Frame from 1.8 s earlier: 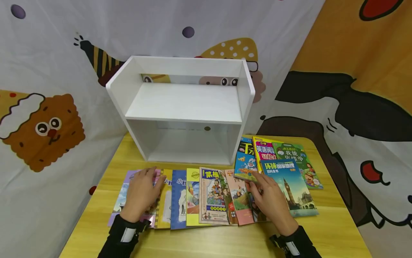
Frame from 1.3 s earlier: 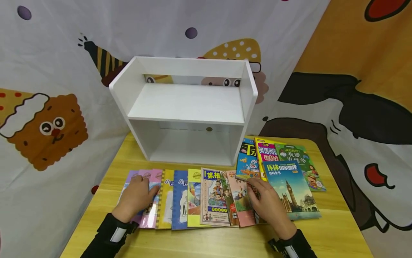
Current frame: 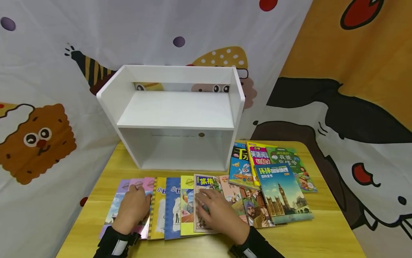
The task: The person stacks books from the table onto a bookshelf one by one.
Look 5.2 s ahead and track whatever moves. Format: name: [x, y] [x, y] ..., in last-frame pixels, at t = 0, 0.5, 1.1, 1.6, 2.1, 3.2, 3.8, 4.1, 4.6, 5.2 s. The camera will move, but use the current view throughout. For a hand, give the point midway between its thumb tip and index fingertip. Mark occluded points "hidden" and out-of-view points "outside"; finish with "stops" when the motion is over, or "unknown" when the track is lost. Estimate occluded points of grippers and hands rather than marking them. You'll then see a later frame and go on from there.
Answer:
pink illustrated book: [147, 208] [146, 209] [148, 206] [140, 197] [174, 173] [193, 175] [186, 157] [184, 158] [180, 157] [174, 132]
left hand: [146, 193] [149, 197] [149, 187] [136, 172] [161, 170] [175, 157] [157, 146] [156, 149] [153, 151] [150, 132]
right hand: [198, 203] [172, 211] [173, 210] [177, 204] [194, 183] [221, 175] [229, 163] [219, 167] [216, 165] [210, 132]

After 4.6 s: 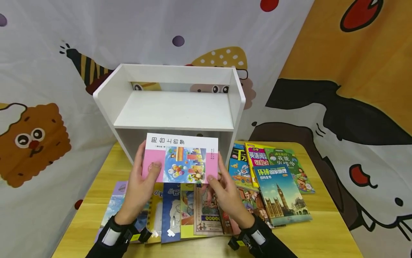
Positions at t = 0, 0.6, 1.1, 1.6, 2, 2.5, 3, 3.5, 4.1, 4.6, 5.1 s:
pink illustrated book: [181, 158] [175, 132] [176, 129] [178, 122] [178, 114] [178, 111] stops
left hand: [153, 153] [149, 133] [152, 138] [155, 132] [155, 124] [156, 120] [153, 118] [167, 154] [169, 183] [171, 188] [169, 188]
right hand: [217, 166] [211, 133] [206, 138] [204, 132] [204, 123] [206, 122] [207, 124] [225, 160] [291, 180] [297, 187] [301, 182]

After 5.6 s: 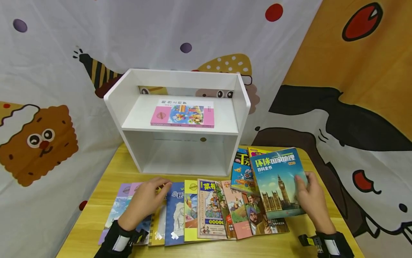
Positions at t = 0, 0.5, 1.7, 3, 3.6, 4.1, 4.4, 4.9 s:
blue book with Big Ben cover: [281, 183] [235, 185] [198, 172] [186, 165] [185, 169] [185, 171] [185, 169] [186, 163]
left hand: [174, 185] [192, 172] [172, 159] [164, 159] [164, 166] [170, 176] [169, 177] [168, 173]
right hand: [301, 177] [253, 175] [237, 165] [216, 169] [210, 170] [208, 177] [209, 177] [208, 173]

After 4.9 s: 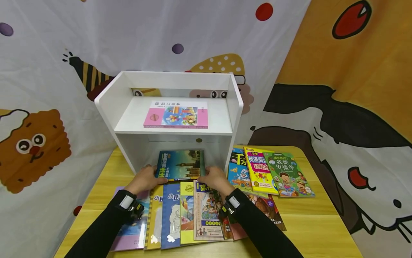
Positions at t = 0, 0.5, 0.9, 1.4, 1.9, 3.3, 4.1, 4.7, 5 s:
blue book with Big Ben cover: [181, 165] [181, 160] [181, 159] stops
purple illustrated book: [118, 190] [118, 190] [118, 190] [118, 190] [118, 190] hidden [123, 207] [119, 190] [125, 185]
left hand: [164, 175] [165, 170] [165, 168] stops
right hand: [204, 174] [203, 175] [204, 169] [204, 171] [211, 185] [194, 213] [194, 213] [194, 208] [188, 196]

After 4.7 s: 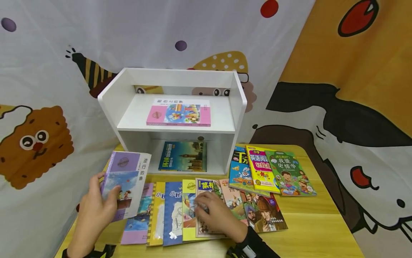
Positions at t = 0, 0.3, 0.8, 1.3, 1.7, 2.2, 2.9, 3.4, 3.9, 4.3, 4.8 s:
purple illustrated book: [125, 186] [145, 179] [172, 181] [186, 182] [190, 184] [180, 161] [181, 147] [179, 125] [179, 121] [179, 115] [179, 110]
left hand: [114, 180] [133, 175] [162, 177] [158, 162] [168, 165] [152, 156] [152, 142] [151, 122] [153, 129] [153, 125] [153, 122]
right hand: [196, 206] [190, 194] [192, 187] [208, 177] [215, 172] [223, 170] [219, 151] [213, 125] [208, 128] [207, 126] [205, 124]

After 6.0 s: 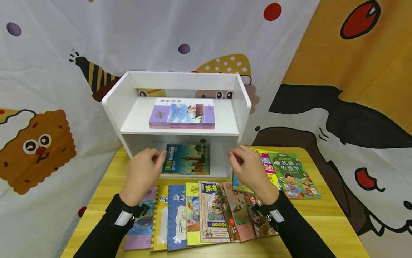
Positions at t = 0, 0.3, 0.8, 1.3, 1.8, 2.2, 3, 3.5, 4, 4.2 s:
green cartoon book: [294, 176] [294, 176] [290, 174] [291, 175] [285, 175] [280, 174] [276, 166] [231, 179] [212, 187] [210, 185]
left hand: [164, 160] [173, 185] [177, 192] [178, 192] [178, 192] [177, 192] [180, 170] [197, 166] [197, 168] [191, 165]
right hand: [230, 156] [259, 165] [304, 176] [304, 184] [298, 186] [293, 181] [297, 165] [254, 168] [233, 176] [237, 171]

